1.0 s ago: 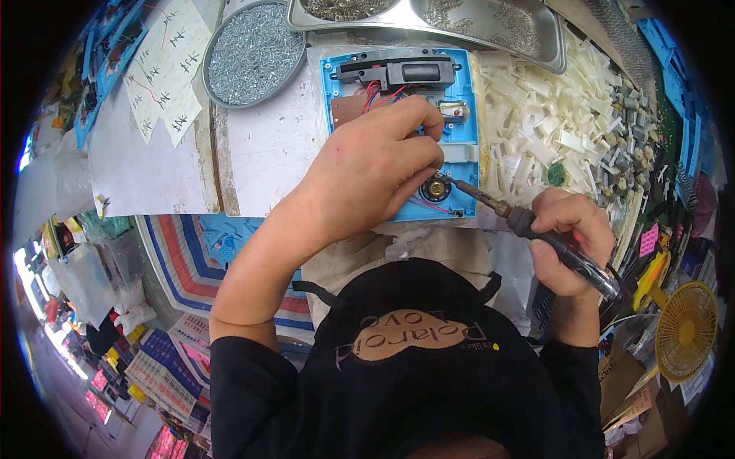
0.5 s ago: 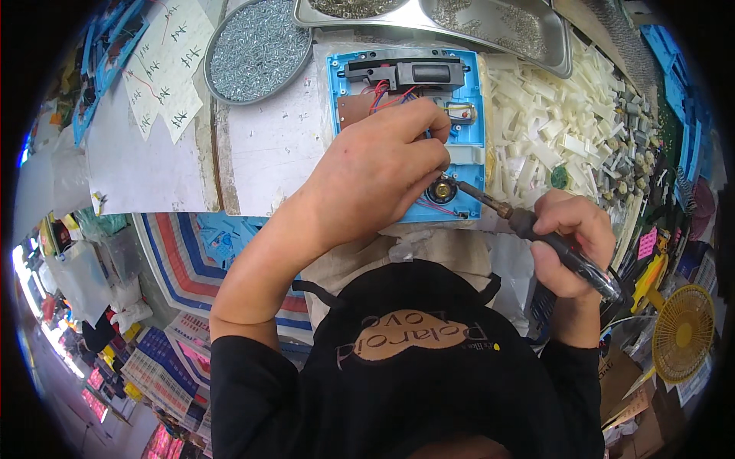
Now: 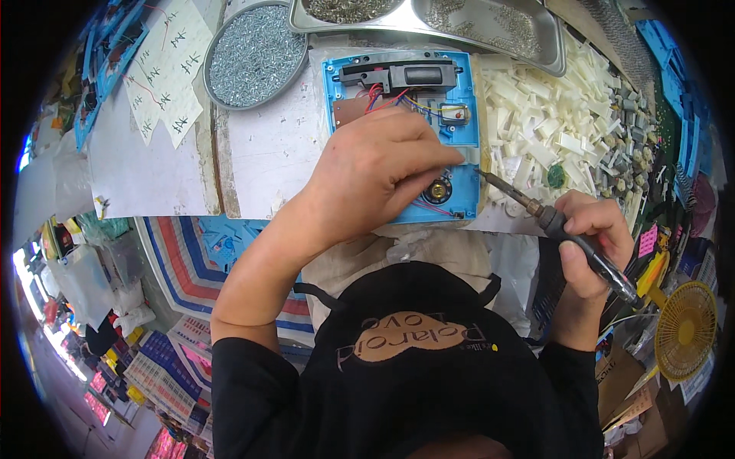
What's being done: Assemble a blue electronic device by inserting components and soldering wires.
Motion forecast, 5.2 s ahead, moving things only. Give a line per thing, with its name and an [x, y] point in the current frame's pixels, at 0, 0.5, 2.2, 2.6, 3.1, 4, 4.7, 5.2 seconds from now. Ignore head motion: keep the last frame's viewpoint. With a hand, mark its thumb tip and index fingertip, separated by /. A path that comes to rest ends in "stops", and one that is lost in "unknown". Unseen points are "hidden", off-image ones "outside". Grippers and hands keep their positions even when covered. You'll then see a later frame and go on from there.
soldering iron: [560, 229] [546, 232] [576, 230] [583, 232] [626, 246] [622, 250] [688, 245] hidden
brown circuit board with wires: [351, 112] [351, 112] [351, 112] [351, 112] [374, 127] [375, 100] [356, 116] [379, 118]
left hand: [426, 174]/[435, 165] [427, 180]/[434, 172] [426, 187]/[438, 178] [431, 204]/[443, 189] [389, 179]/[413, 155] [393, 182]/[411, 164] [386, 180]/[409, 164] [385, 174]/[398, 159]
right hand: [559, 249]/[572, 224] [544, 250]/[555, 226] [576, 254]/[587, 227] [585, 255]/[596, 228] [630, 260]/[636, 243] [625, 267]/[631, 248] [693, 227]/[691, 222] [432, 211]/[446, 186]

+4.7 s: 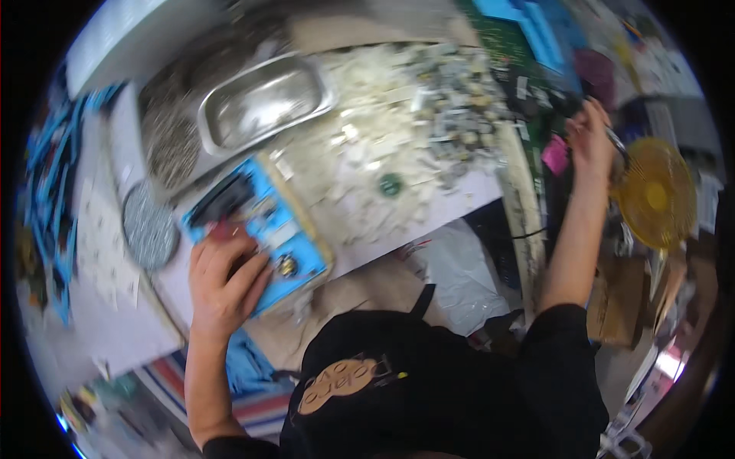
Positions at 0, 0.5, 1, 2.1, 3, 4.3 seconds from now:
brown circuit board with wires: [227, 235] [239, 230] [238, 225] [248, 225] [261, 219] [258, 226]
left hand: [265, 271]/[265, 254] [260, 268]/[254, 257] [271, 267]/[272, 251] [269, 273]/[273, 253] [268, 235]/[271, 209] [262, 221]/[253, 206]
right hand: [594, 107]/[590, 105] [306, 276]/[298, 255] [311, 274]/[301, 255] [310, 264]/[303, 255] [287, 199]/[299, 183] [289, 196]/[300, 189]

